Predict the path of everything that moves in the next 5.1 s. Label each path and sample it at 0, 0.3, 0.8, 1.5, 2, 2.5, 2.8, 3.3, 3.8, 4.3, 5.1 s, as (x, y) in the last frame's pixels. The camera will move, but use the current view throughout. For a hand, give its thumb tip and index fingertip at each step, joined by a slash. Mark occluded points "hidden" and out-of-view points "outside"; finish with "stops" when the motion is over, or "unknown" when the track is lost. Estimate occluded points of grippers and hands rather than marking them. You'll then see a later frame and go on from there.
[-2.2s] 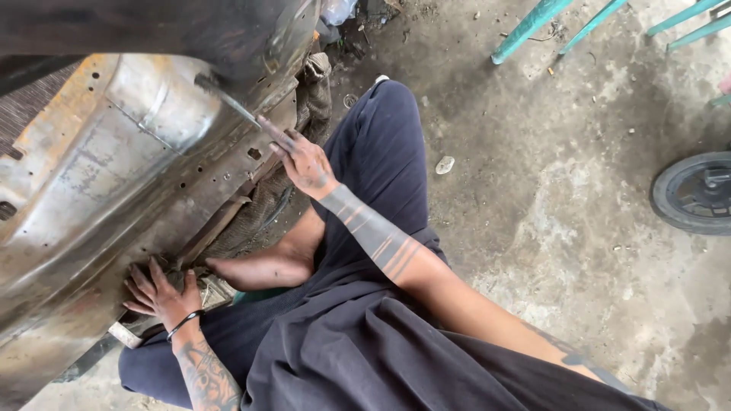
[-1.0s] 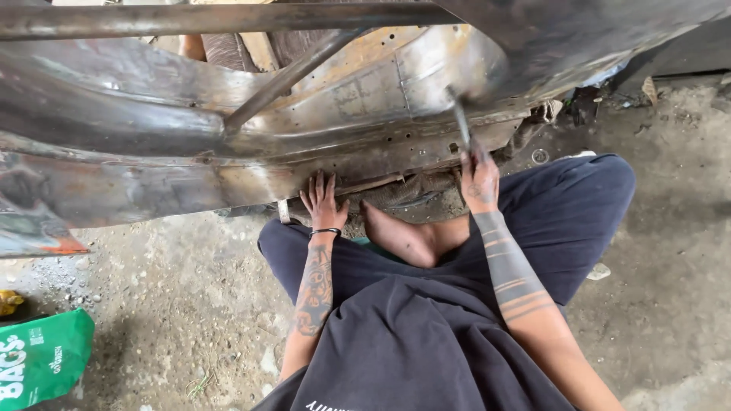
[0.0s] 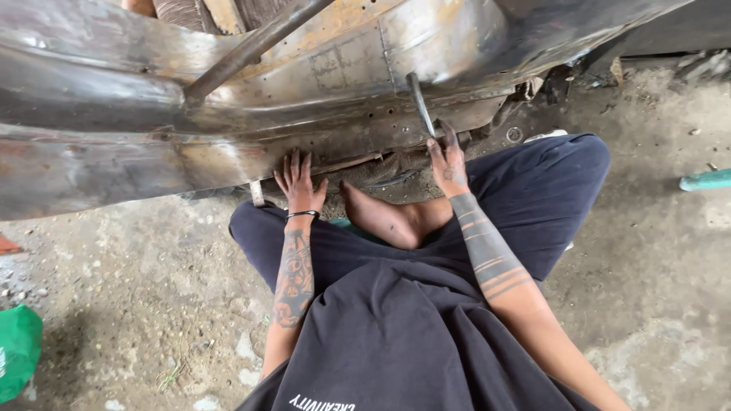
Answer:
wire brush with red and black handle: (427, 121) (425, 117) (395, 137) (407, 136) (444, 124) (442, 138) (438, 142) (439, 142) (452, 131) (466, 133) (459, 119)
right hand: (431, 138)/(440, 119) (429, 137)/(440, 116) (405, 161)/(410, 137) (421, 162)/(423, 147) (453, 150)/(458, 142) (453, 155)/(454, 150) (449, 157)/(443, 144) (450, 156)/(442, 144) (463, 148)/(461, 140) (475, 154)/(489, 155) (473, 124)/(480, 126)

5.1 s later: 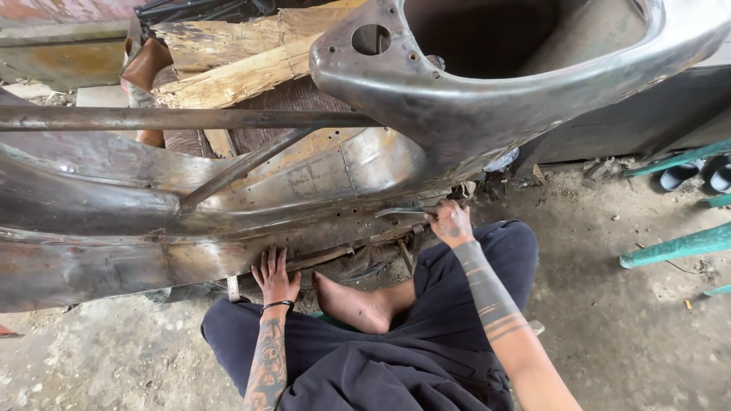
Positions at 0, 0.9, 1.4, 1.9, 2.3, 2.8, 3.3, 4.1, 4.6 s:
wire brush with red and black handle: (413, 211) (411, 209) (420, 207) (458, 199) (415, 210) (446, 198) (401, 211) (401, 203) (441, 197)
right hand: (426, 215)/(431, 216) (422, 209)/(430, 216) (427, 210)/(440, 213) (487, 196)/(486, 198) (429, 214)/(434, 211) (463, 204)/(465, 203) (408, 216)/(419, 214) (414, 206)/(418, 203) (454, 199)/(465, 202)

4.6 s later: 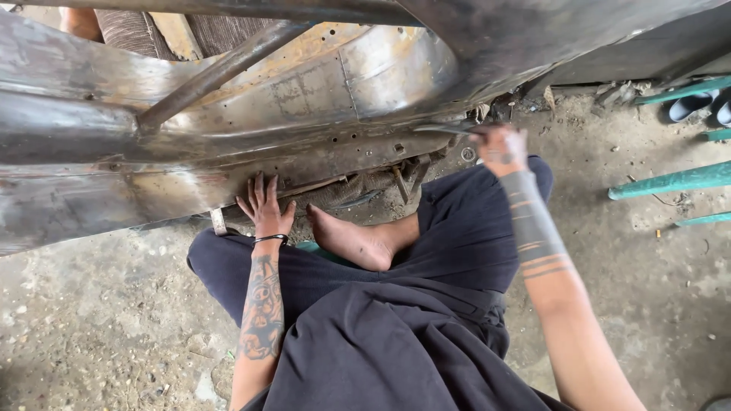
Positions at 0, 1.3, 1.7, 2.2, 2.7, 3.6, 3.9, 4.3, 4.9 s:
wire brush with red and black handle: (455, 130) (442, 142) (442, 144) (440, 146) (428, 155) (432, 160) (428, 154) (440, 146) (426, 147)
right hand: (469, 133)/(480, 137) (461, 150)/(465, 146) (460, 152)/(464, 151) (458, 155)/(463, 154) (451, 160)/(460, 159) (445, 165)/(458, 168) (445, 157)/(454, 155) (454, 149)/(460, 144) (442, 151)/(447, 146)

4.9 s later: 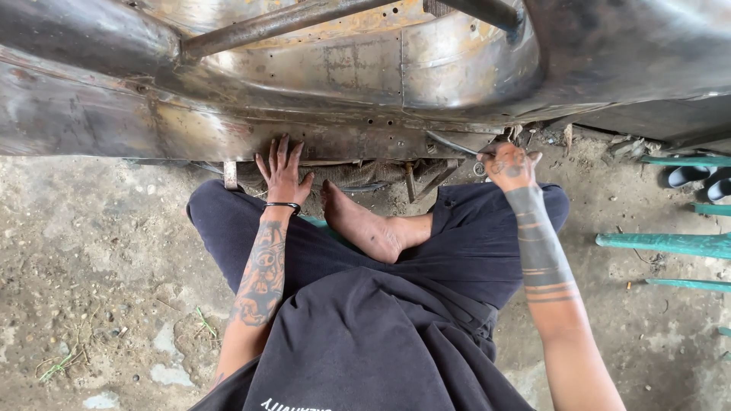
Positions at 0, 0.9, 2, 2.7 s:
wire brush with red and black handle: (464, 148) (453, 142) (429, 177) (433, 185)
right hand: (480, 156)/(484, 152) (467, 149)/(482, 152) (440, 179)/(446, 178) (451, 193)/(458, 185)

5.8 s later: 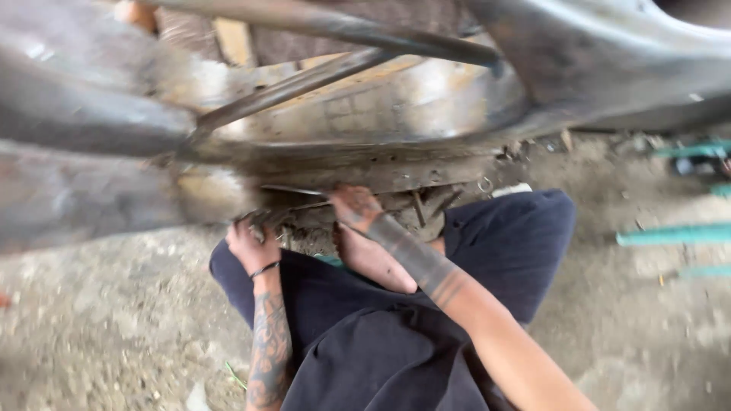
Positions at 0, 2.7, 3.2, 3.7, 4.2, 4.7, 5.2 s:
wire brush with red and black handle: (311, 192) (311, 180) (192, 186) (176, 182) (199, 182) (202, 188) (226, 189)
left hand: (269, 222)/(258, 215) (230, 220)/(233, 217) (229, 224)/(229, 219) (229, 225)/(232, 221) (232, 225)/(229, 217) (233, 228)/(229, 220) (229, 228)/(217, 218)
right hand: (338, 184)/(344, 192) (337, 188)/(337, 177) (227, 205)/(222, 188) (221, 197)/(193, 184) (243, 196)/(219, 185) (236, 199)/(219, 188) (256, 201)/(231, 185)

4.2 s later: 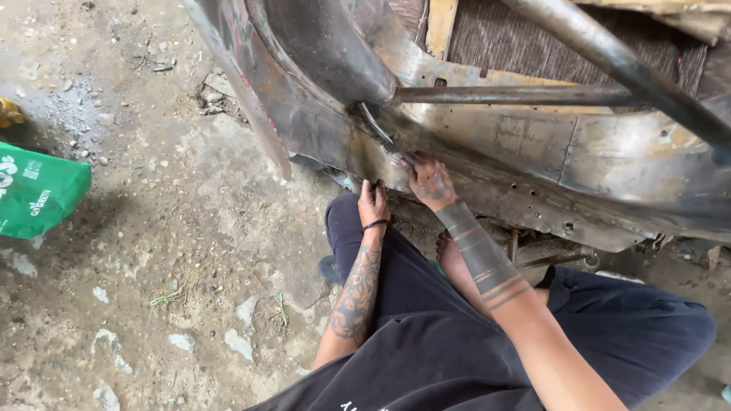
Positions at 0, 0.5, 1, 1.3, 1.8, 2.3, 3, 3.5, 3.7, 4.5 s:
wire brush with red and black handle: (385, 139) (387, 145) (409, 156) (387, 148) (389, 145) (530, 201) (517, 207) (594, 225) (637, 229) (632, 223)
left hand: (377, 186)/(375, 178) (378, 189)/(376, 180) (375, 188)/(369, 174) (377, 188)/(373, 176) (377, 191)/(372, 179) (375, 184)/(369, 178) (383, 185)/(378, 178) (401, 191)/(398, 190) (435, 206)/(435, 202) (495, 224)/(511, 200)
right hand: (413, 168)/(400, 149) (408, 168)/(399, 152) (425, 178)/(417, 155) (407, 174)/(397, 150) (409, 173)/(404, 158) (542, 222)/(556, 225) (530, 227)/(531, 222) (598, 253)/(605, 236) (616, 257)/(632, 243) (611, 249)/(621, 237)

